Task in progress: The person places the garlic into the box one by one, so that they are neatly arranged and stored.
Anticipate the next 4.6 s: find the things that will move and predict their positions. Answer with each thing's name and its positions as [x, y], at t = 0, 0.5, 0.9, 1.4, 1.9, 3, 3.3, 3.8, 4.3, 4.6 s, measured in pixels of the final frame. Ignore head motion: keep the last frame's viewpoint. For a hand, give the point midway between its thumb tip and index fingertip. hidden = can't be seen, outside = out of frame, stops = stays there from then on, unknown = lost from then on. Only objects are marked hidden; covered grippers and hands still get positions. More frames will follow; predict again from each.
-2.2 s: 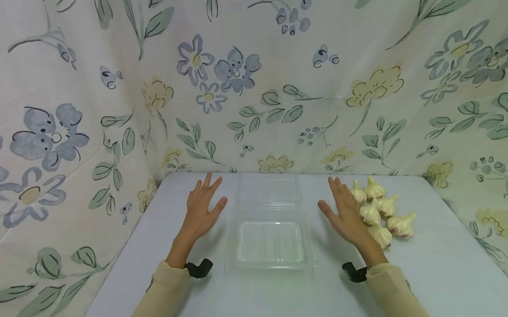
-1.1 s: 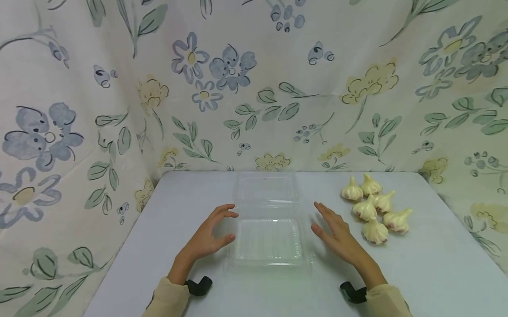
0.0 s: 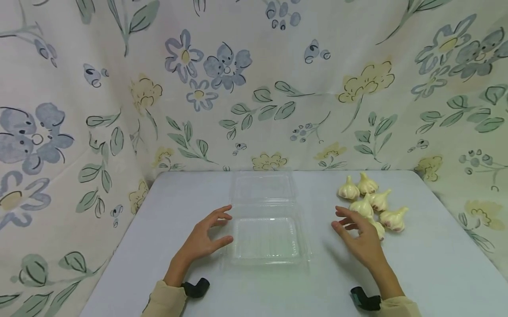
white garlic bulb: [377, 230] [377, 230] [377, 230] [377, 230] [370, 229] [355, 224] [346, 220] [330, 213] [314, 210] [306, 208]
right hand: [334, 218] [359, 210] [366, 214] [369, 222] [369, 228] [356, 222] [347, 218] [331, 212] [316, 209] [307, 208]

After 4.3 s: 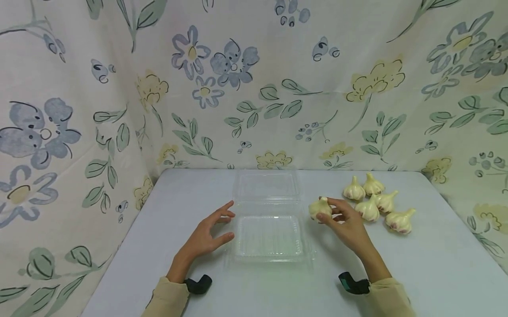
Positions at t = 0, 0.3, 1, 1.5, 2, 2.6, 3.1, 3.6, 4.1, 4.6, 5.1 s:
white garlic bulb: [321, 210] [312, 209] [291, 209] [275, 211] [267, 213] [258, 215] [253, 219] [250, 220] stops
right hand: [321, 209] [312, 208] [290, 208] [273, 210] [265, 212] [255, 214] [247, 218] stops

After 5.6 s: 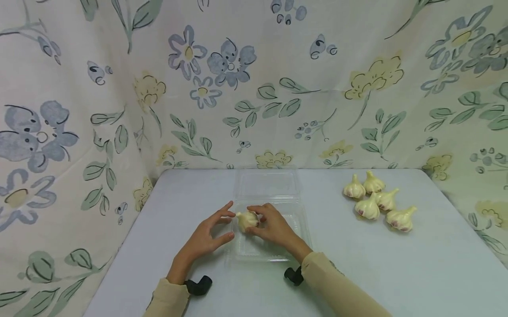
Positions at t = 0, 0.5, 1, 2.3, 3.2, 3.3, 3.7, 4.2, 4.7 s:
white garlic bulb: [367, 208] [367, 208] [367, 208] [367, 208] [367, 206] [366, 206] [364, 206] [362, 205] [355, 201]
right hand: [246, 221] [255, 219] [279, 208] [369, 203] [368, 205] [368, 204] [365, 204] [364, 204] [358, 199]

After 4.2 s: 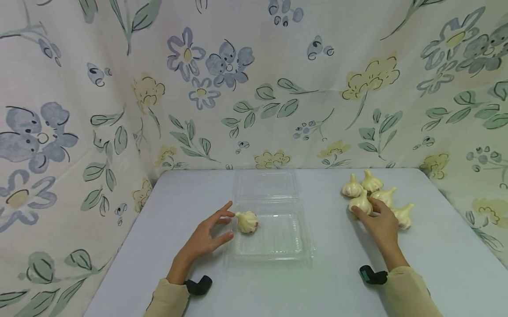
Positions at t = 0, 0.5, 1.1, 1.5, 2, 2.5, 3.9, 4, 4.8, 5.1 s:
white garlic bulb: [360, 204] [353, 200] [336, 199] [325, 199] [309, 202] [290, 211] [259, 238] [258, 240] [253, 243] [251, 243]
right hand: [362, 203] [356, 198] [340, 198] [328, 199] [312, 203] [292, 213] [255, 240] [254, 242] [250, 245] [248, 244]

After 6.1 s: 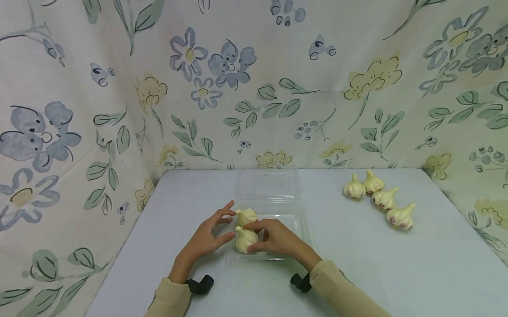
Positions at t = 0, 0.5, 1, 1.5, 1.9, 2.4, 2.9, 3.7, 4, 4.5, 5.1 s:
right hand: [244, 242] [246, 240] [254, 237] [272, 222] [280, 214] [299, 205] [330, 201] [367, 204] [382, 205] [413, 209] [414, 216]

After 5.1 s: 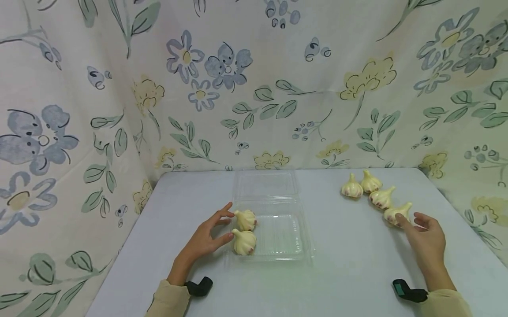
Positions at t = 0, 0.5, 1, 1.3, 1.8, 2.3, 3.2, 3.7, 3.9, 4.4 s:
white garlic bulb: [397, 215] [397, 214] [396, 214] [395, 214] [395, 214] [381, 209] [350, 208] [336, 204] [331, 202] [316, 200]
right hand: [411, 215] [404, 214] [402, 215] [403, 215] [403, 215] [387, 213] [353, 212] [339, 207] [335, 205] [319, 204]

